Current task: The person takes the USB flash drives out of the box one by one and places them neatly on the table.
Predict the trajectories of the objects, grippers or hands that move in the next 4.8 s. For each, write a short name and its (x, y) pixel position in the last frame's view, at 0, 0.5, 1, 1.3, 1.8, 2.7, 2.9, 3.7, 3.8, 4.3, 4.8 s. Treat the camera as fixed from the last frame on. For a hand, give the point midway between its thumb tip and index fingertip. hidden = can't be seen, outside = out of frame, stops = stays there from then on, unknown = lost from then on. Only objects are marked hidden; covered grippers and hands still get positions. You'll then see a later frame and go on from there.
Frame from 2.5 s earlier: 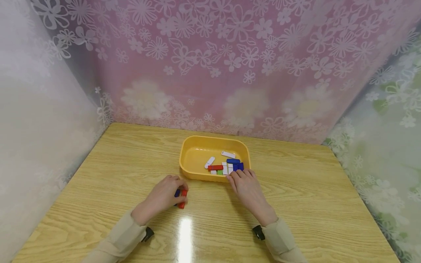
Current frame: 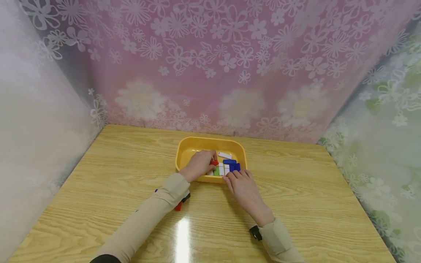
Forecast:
red USB flash drive: (214, 164) (210, 161) (207, 166) (202, 174) (193, 191) (190, 201) (187, 203) stops
left hand: (221, 164) (220, 159) (217, 163) (212, 170) (203, 187) (198, 198) (196, 199) (201, 165) (204, 160) (214, 154) (213, 162)

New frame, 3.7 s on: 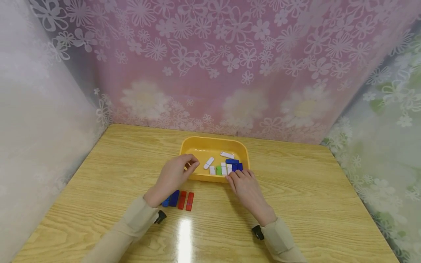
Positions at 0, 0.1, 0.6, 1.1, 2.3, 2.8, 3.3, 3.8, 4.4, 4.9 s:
white rounded USB flash drive: (209, 163) (209, 163) (209, 163) (211, 161) (207, 161) (204, 175) (201, 194) (201, 198) (197, 202) (196, 202)
left hand: (204, 165) (207, 159) (217, 154) (216, 162) (216, 156) (214, 169) (211, 189) (208, 195) (205, 200) (197, 169)

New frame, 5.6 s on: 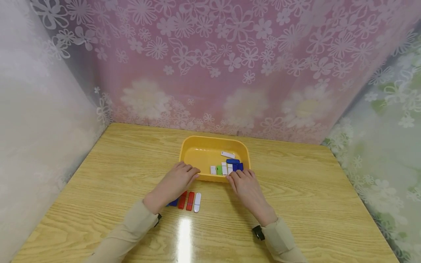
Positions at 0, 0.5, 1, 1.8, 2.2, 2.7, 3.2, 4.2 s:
slim white rectangular USB flash drive: (228, 155) (228, 155) (228, 155) (224, 156) (224, 155) (225, 153) (216, 178) (207, 202)
right hand: (233, 179) (233, 178) (233, 166) (228, 155) (227, 154) (226, 149) (218, 173) (210, 200)

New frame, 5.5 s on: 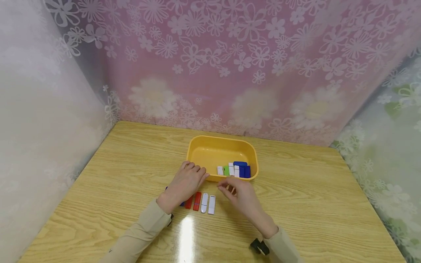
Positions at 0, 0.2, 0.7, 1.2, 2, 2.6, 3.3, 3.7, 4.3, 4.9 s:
blue rounded USB flash drive: (240, 164) (240, 164) (240, 164) (236, 162) (235, 156) (228, 177) (219, 204) stops
right hand: (223, 186) (233, 168) (239, 160) (241, 161) (236, 153) (231, 173) (223, 201) (221, 200) (224, 197) (228, 171)

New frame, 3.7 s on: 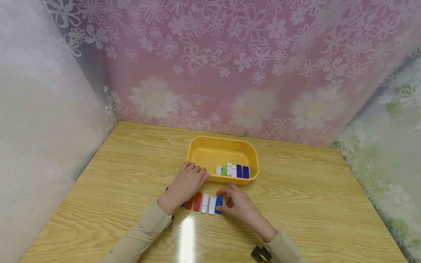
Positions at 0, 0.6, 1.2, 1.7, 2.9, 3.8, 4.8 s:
wide white USB flash drive: (218, 170) (218, 170) (218, 170) (218, 170) (219, 170) (230, 167) (233, 204)
right hand: (222, 201) (224, 197) (228, 172) (223, 162) (220, 169) (233, 159) (235, 198)

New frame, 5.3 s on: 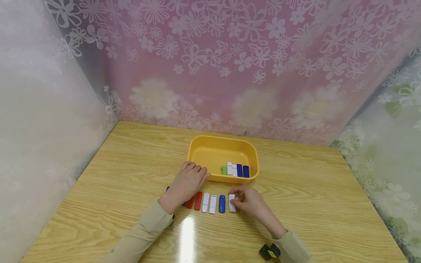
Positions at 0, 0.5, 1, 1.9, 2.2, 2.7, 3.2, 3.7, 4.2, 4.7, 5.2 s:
green USB flash drive: (224, 170) (224, 170) (224, 170) (224, 170) (224, 171) (226, 169) (228, 171) (231, 167) (237, 173) (240, 199) (239, 206)
right hand: (235, 198) (235, 198) (239, 189) (228, 164) (226, 166) (227, 169) (229, 165) (233, 158) (240, 165) (242, 190) (243, 196)

